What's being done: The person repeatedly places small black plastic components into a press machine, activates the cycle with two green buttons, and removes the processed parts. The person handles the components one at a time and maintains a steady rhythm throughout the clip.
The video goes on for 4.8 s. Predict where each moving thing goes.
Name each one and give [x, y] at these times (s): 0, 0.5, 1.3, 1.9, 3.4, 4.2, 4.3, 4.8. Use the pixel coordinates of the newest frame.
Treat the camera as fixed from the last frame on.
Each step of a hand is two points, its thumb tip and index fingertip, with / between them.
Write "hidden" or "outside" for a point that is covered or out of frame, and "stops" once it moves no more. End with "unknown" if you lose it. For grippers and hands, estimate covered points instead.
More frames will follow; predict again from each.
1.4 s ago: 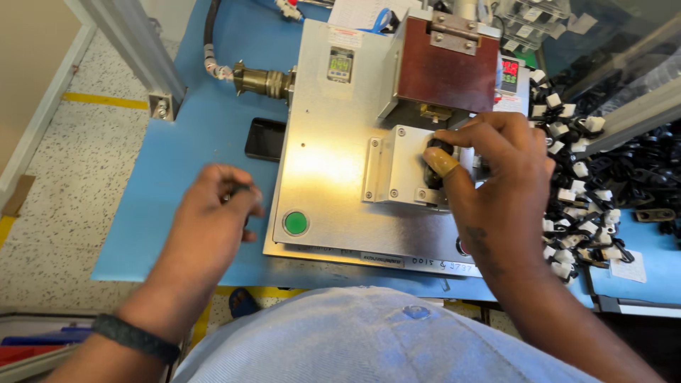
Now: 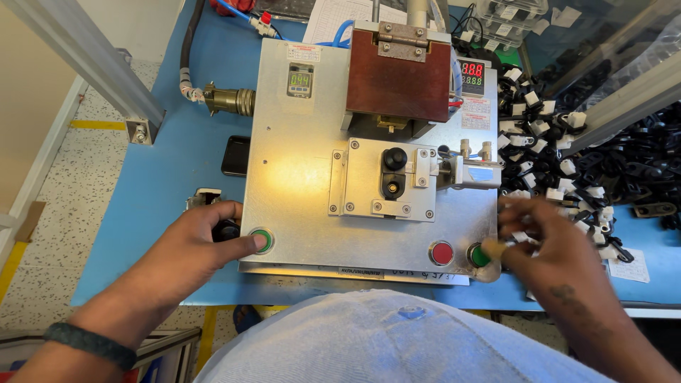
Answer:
black plastic component: [226, 231] [227, 235] [228, 232] [225, 226] [373, 172] [166, 216] [194, 228] [216, 224]
black plastic component: [394, 173] [399, 171] [401, 169] [394, 170] [396, 170] [207, 210] [223, 220] [230, 217]
black plastic component: hidden hidden hidden hidden [546, 188] [400, 169] [398, 169] [395, 167]
left hand: [268, 236]/[265, 231] [270, 259]/[262, 232] [270, 252]/[263, 225] [266, 231]/[262, 230] [420, 183]/[406, 153] [208, 206]/[202, 201] [235, 222]/[224, 211] [264, 234]/[255, 221]
right hand: [486, 239]/[500, 205] [410, 167]/[392, 145] [392, 152]/[385, 138] [468, 183]/[477, 169] [567, 196]/[566, 177] [402, 167]/[390, 143] [391, 165]/[388, 142] [484, 251]/[502, 236]

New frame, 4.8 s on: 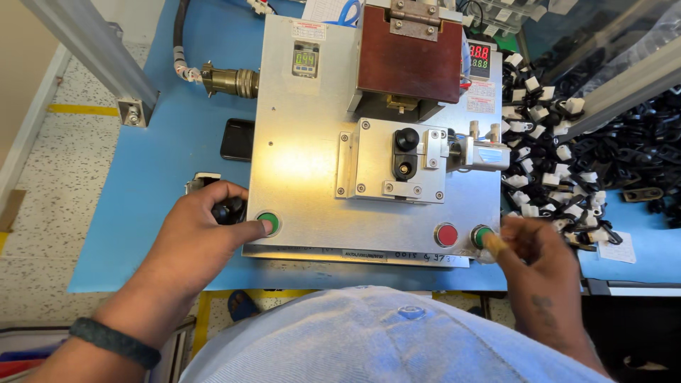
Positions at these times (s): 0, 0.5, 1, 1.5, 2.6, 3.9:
black plastic component: [221, 213] [223, 217] [178, 218] [180, 222] [220, 216] [367, 151]
black plastic component: [234, 206] [234, 211] [204, 203] [209, 206] [239, 214] [374, 146]
black plastic component: [405, 153] [405, 153] [401, 152] [404, 151] [412, 161] [373, 163]
left hand: [271, 223]/[261, 211] [272, 225]/[260, 216] [225, 207]/[217, 198] [225, 212]/[224, 214] [274, 224]/[262, 217] [420, 162]/[403, 130]
right hand: [486, 239]/[502, 224] [477, 239]/[478, 235] [393, 171]/[397, 150] [409, 153]/[413, 150] [489, 247]/[492, 234] [547, 189]/[548, 168]

